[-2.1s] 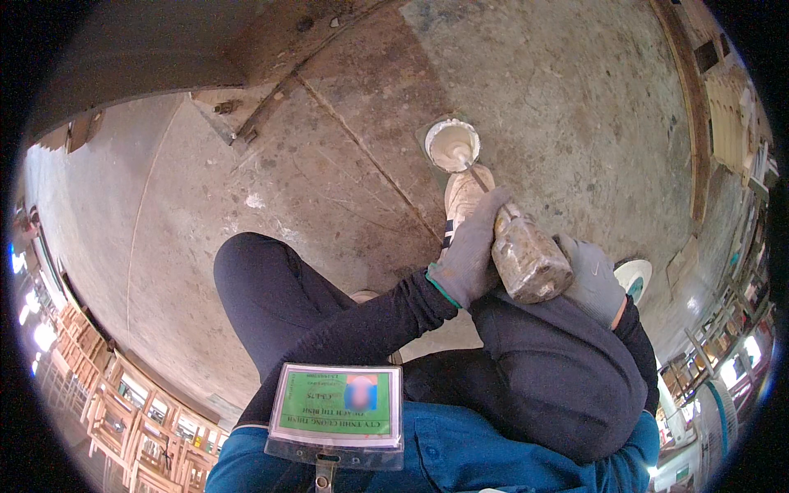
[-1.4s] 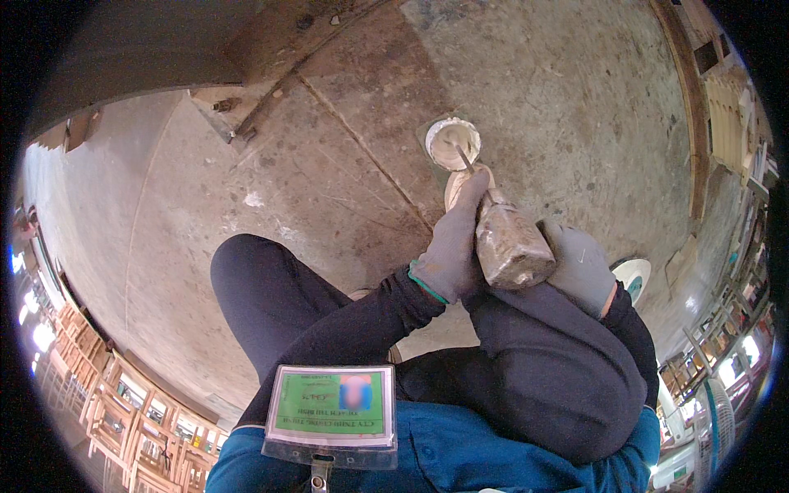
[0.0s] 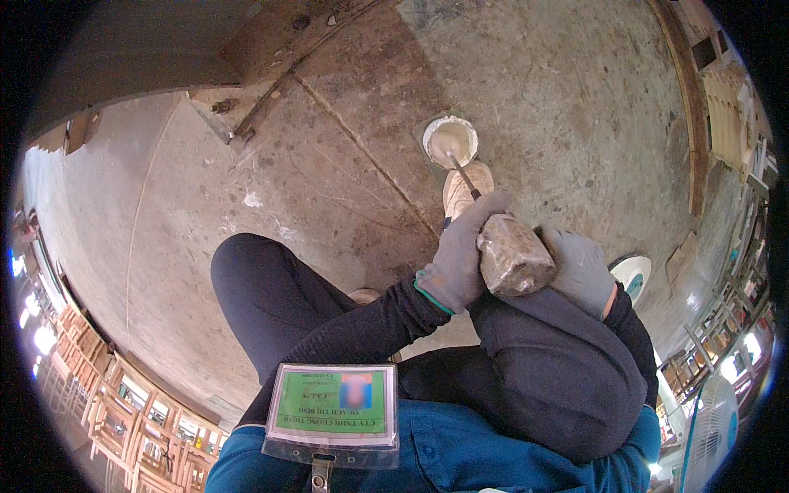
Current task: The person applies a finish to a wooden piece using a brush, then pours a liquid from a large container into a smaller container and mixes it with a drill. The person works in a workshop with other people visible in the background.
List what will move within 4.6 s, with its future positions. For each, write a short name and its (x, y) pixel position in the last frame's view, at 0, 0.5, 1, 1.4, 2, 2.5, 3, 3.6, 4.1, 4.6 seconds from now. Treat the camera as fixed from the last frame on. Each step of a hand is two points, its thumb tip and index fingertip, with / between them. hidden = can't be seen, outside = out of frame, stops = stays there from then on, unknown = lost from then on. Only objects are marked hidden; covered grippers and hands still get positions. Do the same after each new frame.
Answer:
left hand: (497, 208)/(508, 204) (500, 194)/(513, 202) (504, 214)/(514, 210) (491, 198)/(505, 206) (493, 191)/(503, 201) (379, 136)/(411, 148) (398, 127)/(427, 144) stops

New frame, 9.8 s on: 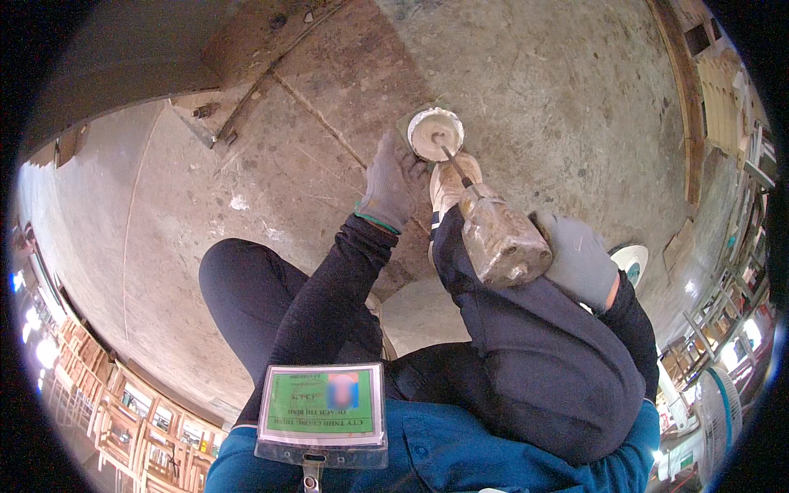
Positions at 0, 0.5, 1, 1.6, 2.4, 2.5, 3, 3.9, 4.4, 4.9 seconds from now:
right hand: (522, 257)/(535, 234) (511, 270)/(524, 234) (521, 270)/(533, 239) (507, 271)/(519, 232) (522, 268)/(531, 240) (521, 269)/(532, 241) (514, 273)/(527, 240) (521, 268)/(534, 240) (514, 264)/(525, 239) (522, 267)/(531, 238)

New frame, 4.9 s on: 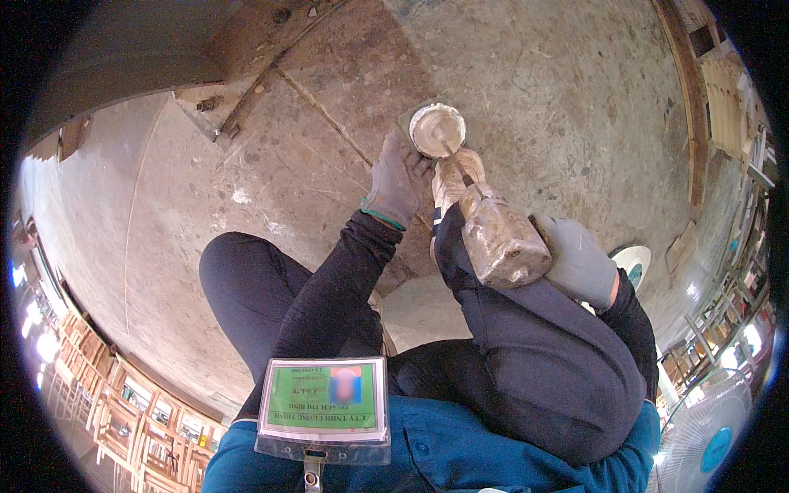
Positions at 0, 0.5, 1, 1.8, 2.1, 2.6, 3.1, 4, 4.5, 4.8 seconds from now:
left hand: (395, 130)/(421, 141) (394, 131)/(420, 141) (394, 128)/(423, 141) (394, 130)/(421, 143) (393, 131)/(422, 141) (455, 165)/(484, 180) (482, 176)/(496, 191) (489, 170)/(500, 184) stops

